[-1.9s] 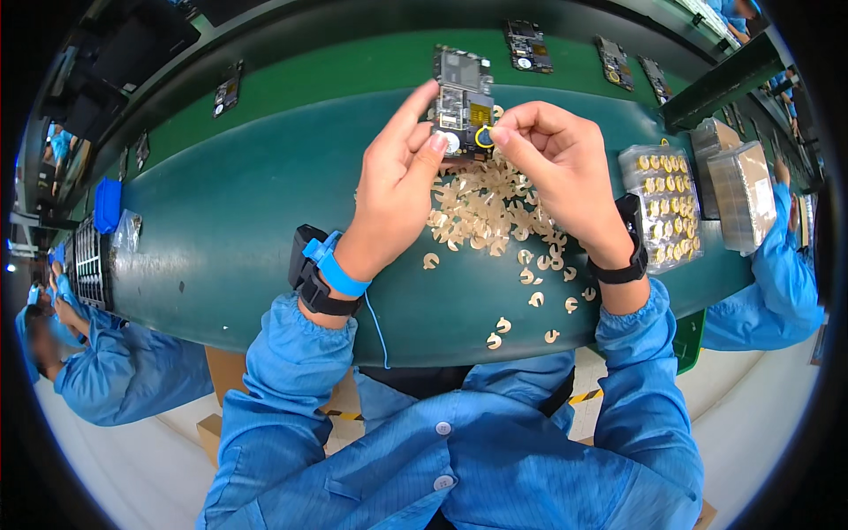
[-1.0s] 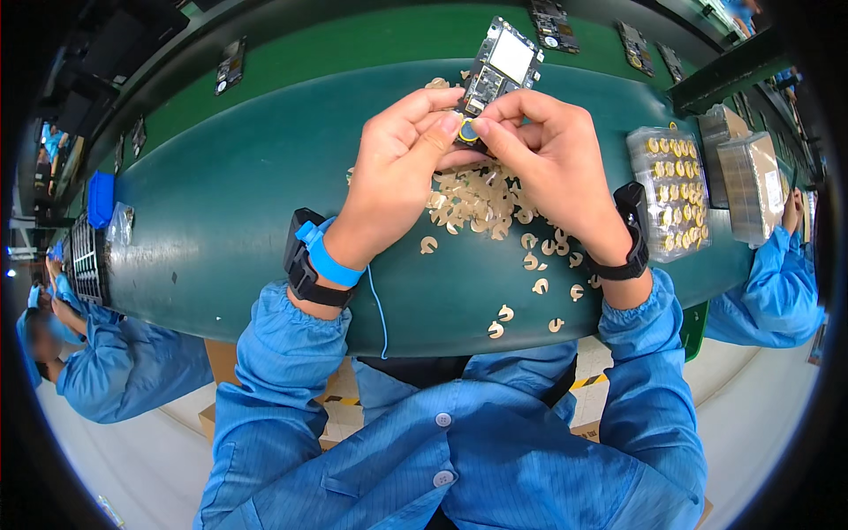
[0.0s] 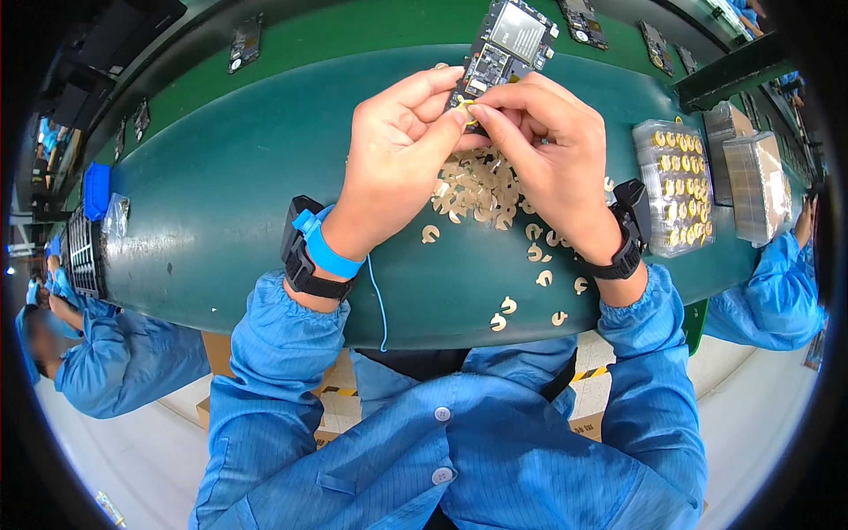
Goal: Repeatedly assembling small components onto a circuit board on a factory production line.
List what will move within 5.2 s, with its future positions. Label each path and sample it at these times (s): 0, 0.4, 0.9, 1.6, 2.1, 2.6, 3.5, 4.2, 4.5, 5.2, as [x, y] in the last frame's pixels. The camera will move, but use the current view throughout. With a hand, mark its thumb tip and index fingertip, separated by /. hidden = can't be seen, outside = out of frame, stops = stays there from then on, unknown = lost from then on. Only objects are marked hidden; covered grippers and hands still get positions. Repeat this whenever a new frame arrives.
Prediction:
black circuit board: [504, 60] [492, 56] [485, 58] [480, 47] [516, 6] [575, 16] stops
black circuit board: [583, 21] [583, 21] [583, 21] [583, 21] [583, 21] [621, 18] [690, 463] hidden outside [534, 56]
yellow-rimmed round component: [468, 113] [462, 106] [458, 110] [426, 103] [499, 12] [500, 18] hidden hidden hidden hidden
yellow-rimmed round component: hidden hidden hidden hidden hidden hidden [679, 138] [475, 81] [448, 85] [462, 96]
left hand: [463, 109]/[474, 70] [459, 103]/[465, 68] [460, 106]/[461, 72] [451, 98]/[452, 78] [458, 102]/[457, 80] [480, 119]/[492, 110] [489, 125]/[499, 72] [468, 101]/[470, 97] [439, 90]/[444, 93] [454, 106]/[462, 100]
right hand: [485, 115]/[487, 103] [489, 114]/[485, 96] [488, 123]/[478, 106] [487, 108]/[499, 108] [524, 7]/[542, 18] [613, 29]/[632, 26] [682, 147]/[688, 137] [496, 72]/[484, 70] [475, 90]/[473, 78] [478, 115]/[485, 108]

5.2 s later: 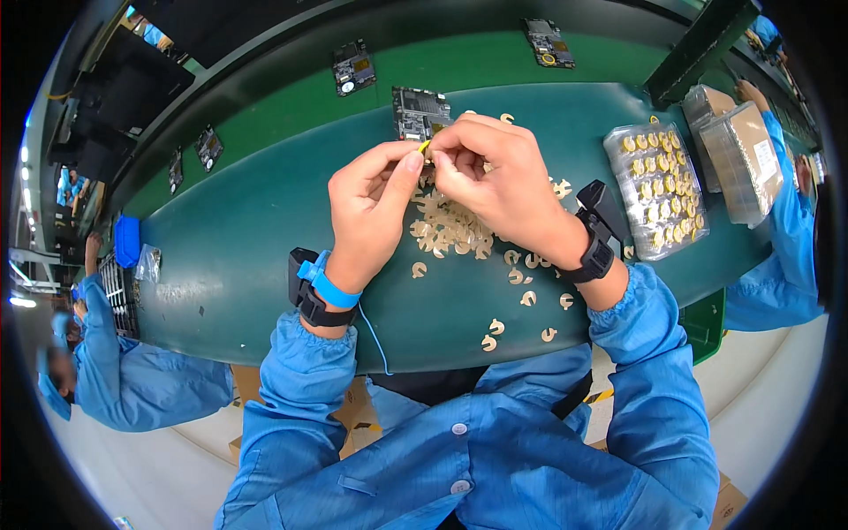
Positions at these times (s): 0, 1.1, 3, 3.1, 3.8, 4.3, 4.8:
black circuit board: [421, 122] [404, 135] [413, 129] [414, 131] [381, 122] [291, 147] [283, 141]
left hand: [418, 158]/[427, 151] [409, 151]/[426, 148] [425, 159]/[429, 117] [423, 159]/[429, 117] [409, 141]/[411, 110] [420, 142]/[428, 121] [426, 146]/[433, 118]
right hand: [439, 163]/[444, 156] [444, 153]/[445, 145] [446, 155]/[453, 157] [446, 155]/[453, 158] [454, 126]/[472, 145] [453, 126]/[474, 145] [446, 130]/[450, 123]

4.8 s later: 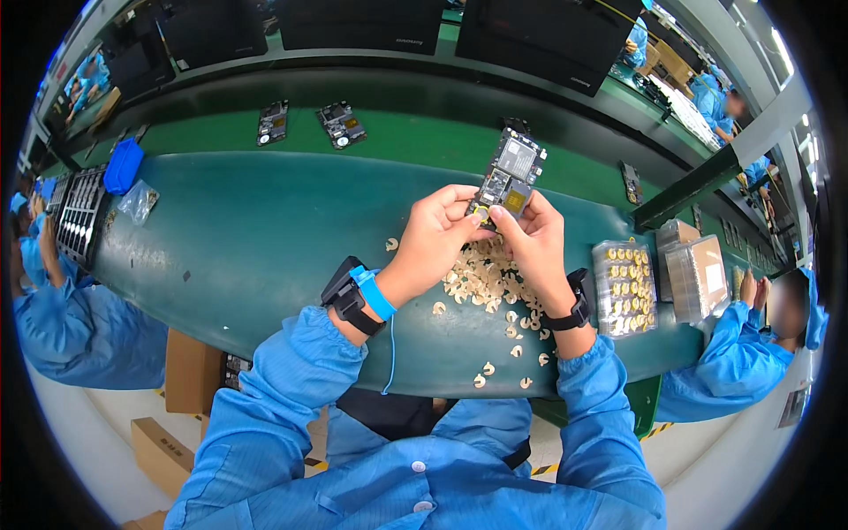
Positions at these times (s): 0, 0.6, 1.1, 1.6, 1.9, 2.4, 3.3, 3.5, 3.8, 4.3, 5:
black circuit board: [509, 179] [525, 183] [531, 156] [593, 161] [618, 177] stops
black circuit board: [517, 126] [517, 126] [517, 126] [517, 126] [531, 144] [524, 195] [515, 197] [492, 181] [469, 173] [480, 181] [485, 184]
yellow-rimmed round component: [480, 213] [476, 218] [518, 195] [595, 175] hidden hidden hidden hidden hidden hidden hidden
yellow-rimmed round component: hidden hidden hidden hidden hidden hidden [615, 228] [528, 198] [481, 203] [475, 213] [476, 211]
left hand: [481, 213]/[490, 193] [477, 221]/[486, 198] [476, 216]/[475, 189] [480, 222]/[490, 216] [486, 226]/[496, 222] [478, 206]/[490, 204] [470, 211]/[487, 210] [476, 215]/[483, 206] [477, 212]/[478, 202] [471, 215]/[471, 210] [472, 219]/[476, 213]
right hand: [499, 206]/[500, 202] [487, 216]/[490, 196] [541, 192]/[534, 185] [608, 166]/[616, 163] [553, 154]/[569, 141] [501, 198]/[514, 175] [623, 227]/[619, 219] [542, 200]/[538, 189] [494, 205]/[492, 194] [487, 221]/[486, 213] [483, 226]/[484, 221]

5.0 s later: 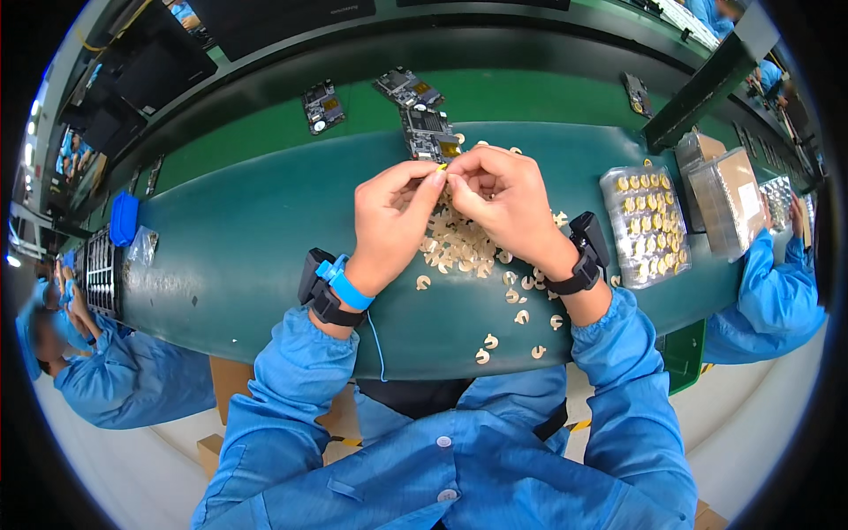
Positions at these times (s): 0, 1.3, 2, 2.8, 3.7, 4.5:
black circuit board: [429, 138] [444, 141] [468, 139] [479, 138] [475, 136] [605, 83]
yellow-rimmed round component: [441, 168] [447, 173] [449, 178] [451, 183] [444, 175] hidden
left hand: [438, 178]/[443, 170] [438, 174]/[447, 173] [439, 175]/[451, 146] [442, 177]/[454, 149] [442, 172]/[449, 146] [459, 172]/[464, 167]
right hand: [451, 183]/[453, 177] [457, 175]/[461, 170] [462, 175]/[465, 177] [462, 180]/[470, 182] [475, 164]/[496, 179] [603, 88]/[601, 93]

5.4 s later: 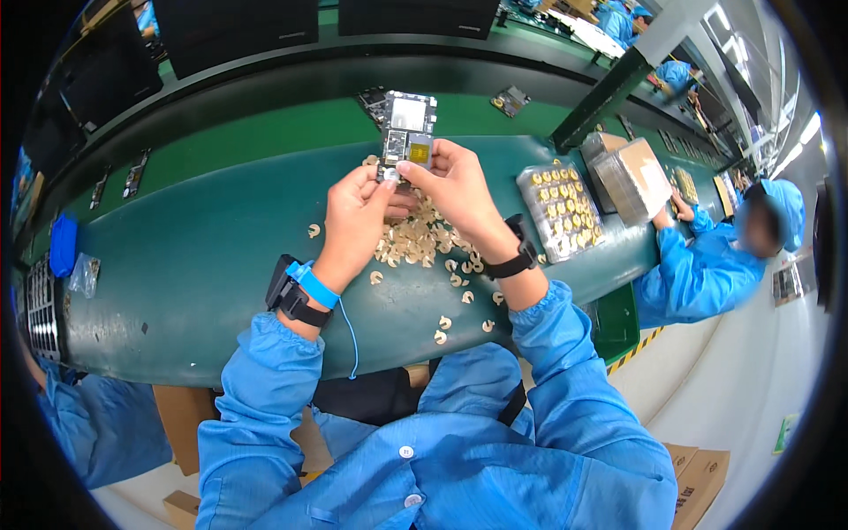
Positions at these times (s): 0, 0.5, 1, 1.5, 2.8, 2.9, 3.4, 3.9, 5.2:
black circuit board: [407, 136] [397, 148] [394, 151] [391, 155] [405, 133] [405, 135] [394, 136] [413, 135] [427, 136]
yellow-rimmed round component: hidden hidden hidden hidden [382, 183] [382, 183] [402, 177] [397, 179] [397, 190]
left hand: [393, 179]/[401, 172] [377, 181]/[381, 160] [374, 183]/[367, 148] [366, 187]/[351, 143] [379, 187]/[383, 185] [379, 187]/[383, 184] [390, 185]/[396, 185] [385, 182]/[391, 180] [391, 189]/[391, 153]
right hand: [413, 159]/[415, 154] [538, 187]/[543, 177] [574, 197]/[574, 189] [564, 197]/[564, 188] [397, 189]/[396, 181] [396, 191]/[395, 184] [404, 191]/[406, 189] [404, 186]/[402, 172] [408, 186]/[412, 188]

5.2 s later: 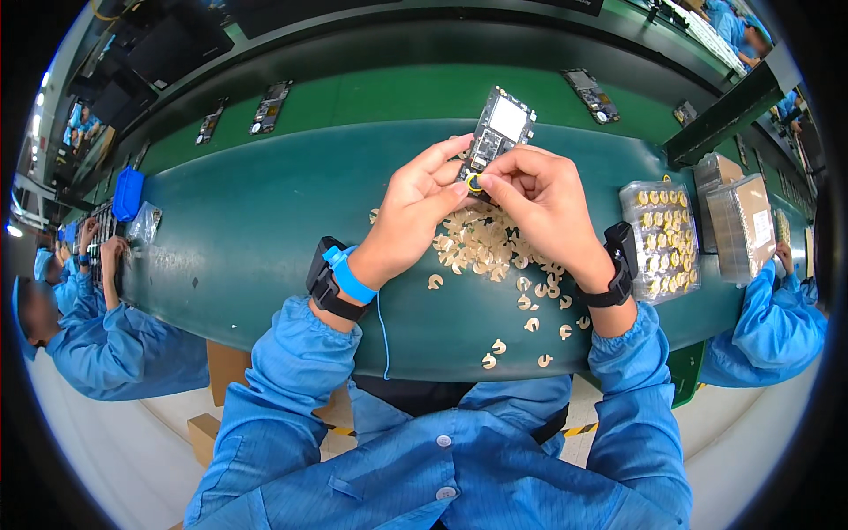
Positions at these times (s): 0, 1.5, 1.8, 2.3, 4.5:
right hand: [488, 181]/[493, 183] [480, 187]/[488, 189] [481, 191]/[489, 190] [481, 188]/[487, 187] [476, 176]/[477, 154]

